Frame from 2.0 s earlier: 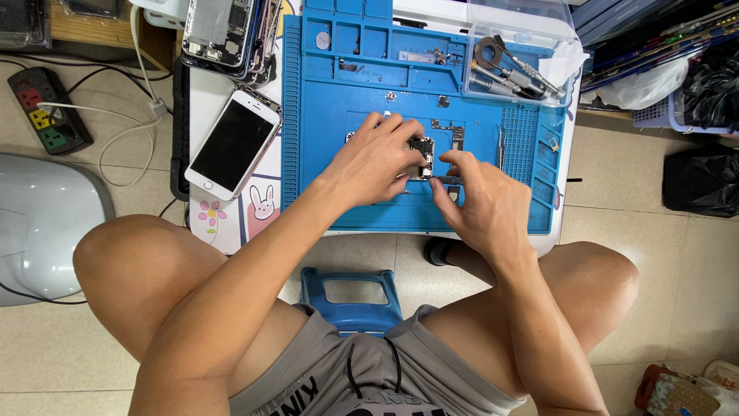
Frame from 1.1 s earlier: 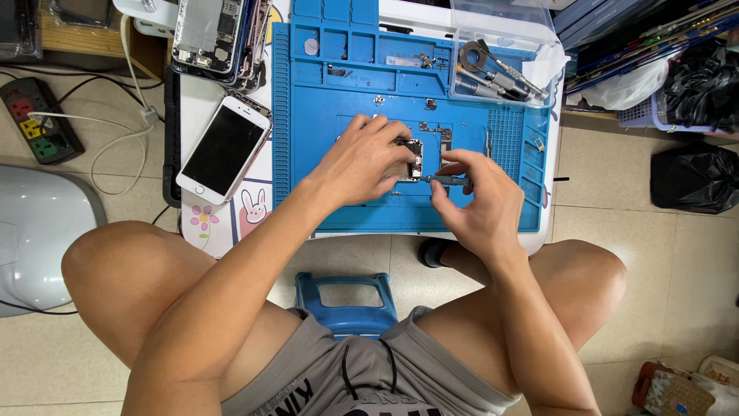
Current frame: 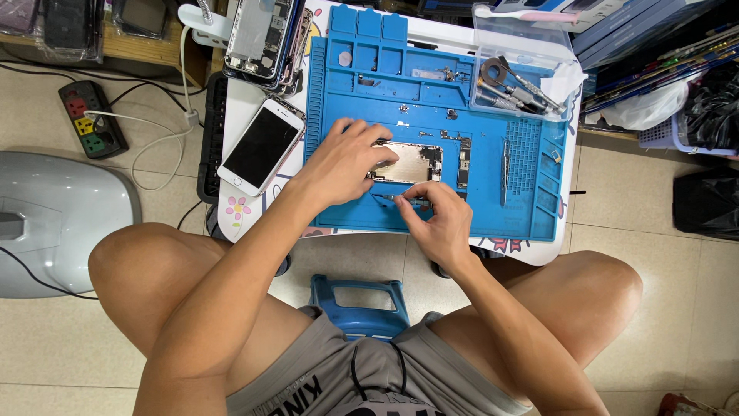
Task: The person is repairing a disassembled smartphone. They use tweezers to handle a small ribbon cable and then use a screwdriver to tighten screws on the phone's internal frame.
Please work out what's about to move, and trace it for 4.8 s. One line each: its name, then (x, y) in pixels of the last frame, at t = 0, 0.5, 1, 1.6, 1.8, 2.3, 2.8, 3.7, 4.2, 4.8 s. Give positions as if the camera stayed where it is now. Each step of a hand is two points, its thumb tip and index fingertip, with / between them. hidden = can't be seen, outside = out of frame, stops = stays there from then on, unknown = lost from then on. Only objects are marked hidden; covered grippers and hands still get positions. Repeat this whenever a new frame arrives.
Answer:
blue precision screwdriver: (408, 200) (407, 199) (409, 200) (458, 183) (477, 177) stops
left hand: (368, 183)/(388, 164) (371, 189)/(388, 165) (371, 193)/(388, 164) (369, 190)/(389, 163) (369, 190)/(388, 163) (371, 190)/(386, 167) (372, 191)/(386, 166) (369, 191)/(386, 167) (373, 193)/(387, 169) (373, 198)/(387, 169)
right hand: (400, 196)/(405, 199) (400, 194)/(407, 198) (399, 194)/(407, 198) (449, 175)/(457, 181) (471, 166)/(480, 174) (471, 166)/(479, 174) (471, 167)/(479, 175) (468, 169)/(475, 176) stops

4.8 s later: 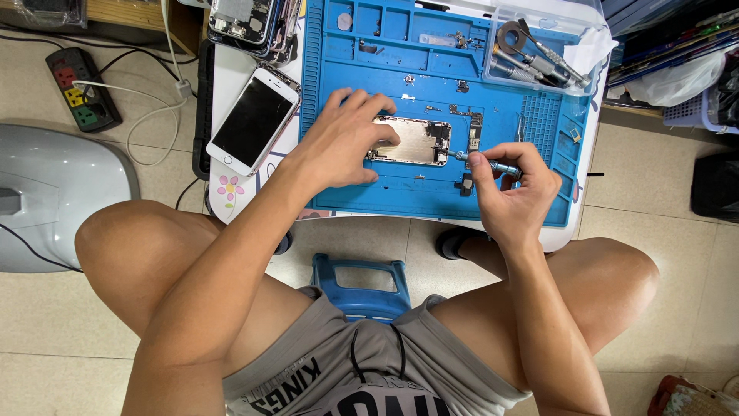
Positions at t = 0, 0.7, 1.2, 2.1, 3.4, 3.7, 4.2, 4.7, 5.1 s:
blue precision screwdriver: (485, 162) (420, 184) (412, 184) (412, 181) (525, 152) stops
left hand: (374, 179)/(390, 148) (366, 170)/(387, 151) (367, 169)/(387, 151) (371, 173)/(389, 148) (429, 147)/(420, 150) (442, 152)/(424, 157) (433, 148)/(424, 158) (428, 151)/(422, 154) (416, 148)/(420, 145)
right hand: (474, 151)/(483, 158) (414, 178)/(421, 181) (403, 176)/(410, 180) (401, 175)/(408, 178) (524, 138)/(532, 147) (521, 140)/(531, 150) stops

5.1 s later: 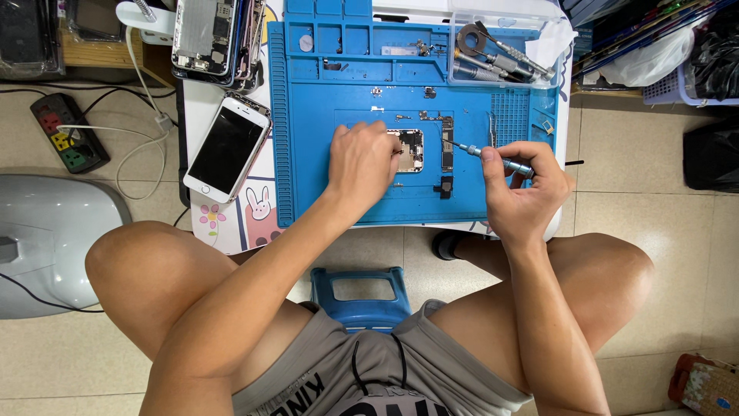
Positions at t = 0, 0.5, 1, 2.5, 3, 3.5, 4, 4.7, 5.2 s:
blue precision screwdriver: (492, 157) (495, 159) (487, 160) (490, 154) (450, 159) (441, 159) (433, 158) (428, 157) (426, 152)
small black phone component: hidden (361, 167) hidden (359, 184) stops
left hand: (393, 157)/(395, 154) (372, 168)/(374, 167) (356, 185)/(358, 187) (345, 154)/(357, 159) (402, 181)/(404, 167) (409, 175)/(406, 169) (403, 177)/(407, 167) (400, 175)/(409, 163) (397, 175)/(408, 157)
right hand: (487, 144)/(496, 154) (493, 147)/(499, 157) (480, 145)/(492, 156) (477, 140)/(498, 137) (450, 150)/(454, 154) (436, 150)/(440, 156) (427, 153)/(433, 147) (422, 156)/(418, 141) (429, 148)/(427, 141)

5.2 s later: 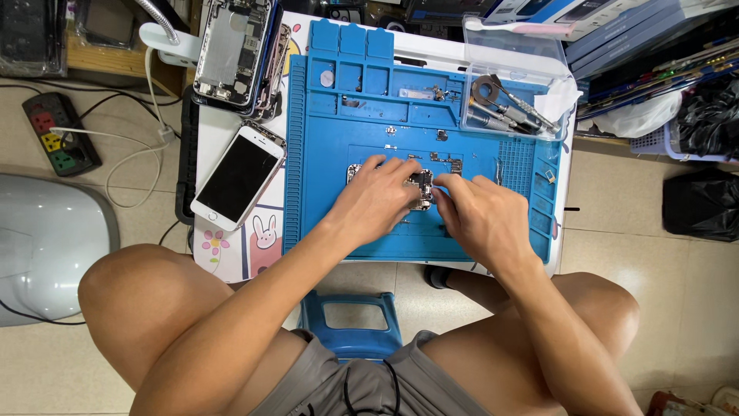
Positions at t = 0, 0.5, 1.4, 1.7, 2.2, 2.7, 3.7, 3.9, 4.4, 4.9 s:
blue precision screwdriver: (439, 194) (442, 200) (450, 203) (455, 204) (465, 198) (492, 190) (470, 183) (448, 192) (407, 238) (396, 240)
left hand: (404, 210)/(417, 194) (404, 212)/(413, 196) (408, 209)/(413, 196) (404, 201)/(412, 195) (415, 185)/(419, 185) (438, 192)/(448, 188) (409, 195)/(414, 184) (376, 185)/(384, 179) (336, 224)/(335, 223) (343, 216)/(336, 217)
right hand: (442, 191)/(440, 184) (436, 200)/(439, 181) (440, 204)/(444, 190) (445, 203)/(450, 191) (455, 195)/(462, 183) (496, 180)/(498, 177) (474, 170)/(472, 166) (456, 185)/(449, 189) (403, 234)/(404, 235) (391, 235)/(394, 238)

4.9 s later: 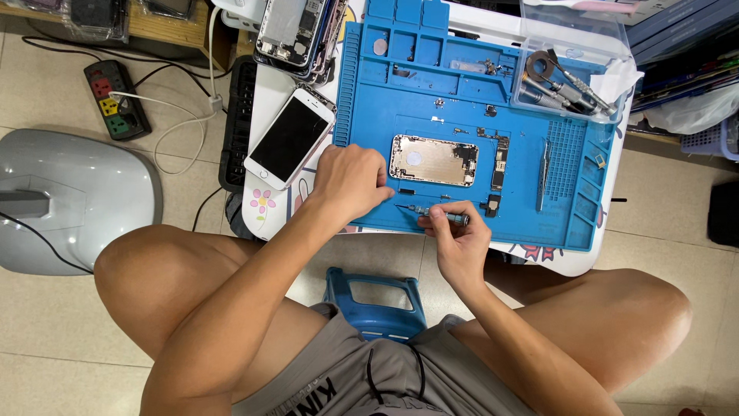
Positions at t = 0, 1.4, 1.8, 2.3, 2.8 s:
blue precision screwdriver: (436, 214) (488, 209) (526, 199) (533, 192) (535, 188)
left hand: (385, 187)/(379, 187) (389, 201)/(381, 191) (391, 207)/(378, 193) (393, 206)/(379, 191) (384, 199)/(377, 190)
right hand: (433, 209)/(434, 212) (486, 202)/(485, 205) (527, 191)/(525, 194) (535, 183)/(535, 185) (539, 178)/(538, 182)

